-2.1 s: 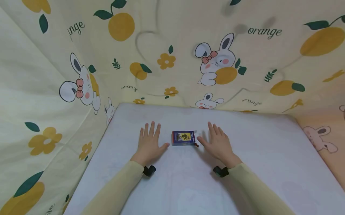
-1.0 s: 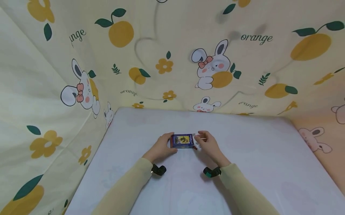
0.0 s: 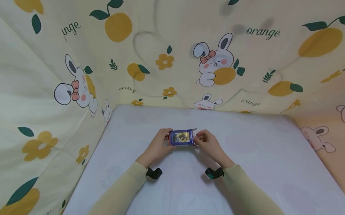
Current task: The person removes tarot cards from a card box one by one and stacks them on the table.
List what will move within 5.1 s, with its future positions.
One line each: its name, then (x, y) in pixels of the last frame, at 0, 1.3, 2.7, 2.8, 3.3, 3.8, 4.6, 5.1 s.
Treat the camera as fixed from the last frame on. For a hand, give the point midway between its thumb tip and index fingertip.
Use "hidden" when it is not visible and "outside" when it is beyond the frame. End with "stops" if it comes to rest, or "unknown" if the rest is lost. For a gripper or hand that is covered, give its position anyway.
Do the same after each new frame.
blue tarot card with yellow moon: hidden hidden (197, 137) (197, 137) (199, 140) (200, 141) (214, 137) (218, 139)
left hand: (177, 138) (175, 141) (171, 136) (170, 136) (171, 138) (172, 136) (173, 137) (174, 137)
right hand: (198, 137) (196, 142) (203, 134) (204, 135) (203, 137) (206, 137) (221, 138) (226, 140)

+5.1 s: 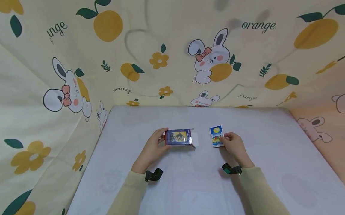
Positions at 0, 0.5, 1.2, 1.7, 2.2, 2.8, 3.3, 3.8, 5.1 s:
right hand: (224, 137) (225, 140) (222, 134) (200, 134) (197, 136) (198, 138) (198, 139) (198, 137) (207, 133)

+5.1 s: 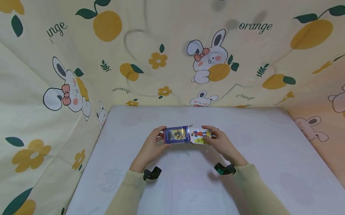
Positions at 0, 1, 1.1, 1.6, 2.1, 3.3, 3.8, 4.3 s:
white tarot card with red-clad figure: (201, 136) (209, 136) (212, 136) (216, 133) (216, 135) stops
right hand: (205, 132) (215, 135) (218, 134) (224, 133) (223, 135) (223, 139) (223, 140) (221, 132)

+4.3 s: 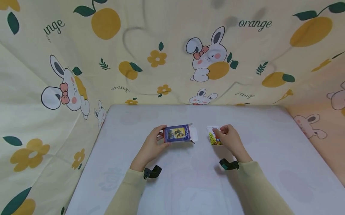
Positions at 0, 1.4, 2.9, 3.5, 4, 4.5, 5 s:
right hand: (220, 130) (196, 138) (200, 136) (204, 133) (200, 130) (206, 132) (207, 137)

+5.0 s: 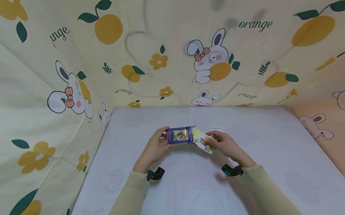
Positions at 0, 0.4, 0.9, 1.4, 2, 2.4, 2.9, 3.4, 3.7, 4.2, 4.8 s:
yellow-topped tarot card with colorful figure: (204, 141) (209, 136) (218, 133) (219, 134) stops
right hand: (209, 138) (215, 136) (225, 134) (225, 135) (225, 135) (226, 137) (227, 138) (227, 138) (227, 138) (215, 128) (199, 132)

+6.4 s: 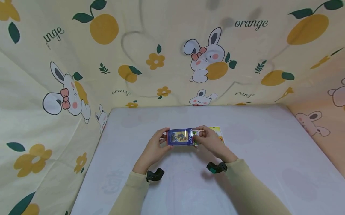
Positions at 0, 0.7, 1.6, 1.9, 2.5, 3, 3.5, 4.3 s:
white tarot card with yellow sun: (196, 136) (197, 136) (201, 135) (202, 137) (208, 135) (218, 131) (218, 133) (217, 135)
right hand: (197, 133) (199, 132) (204, 131) (204, 133) (211, 129) (224, 125) (225, 128) (224, 130)

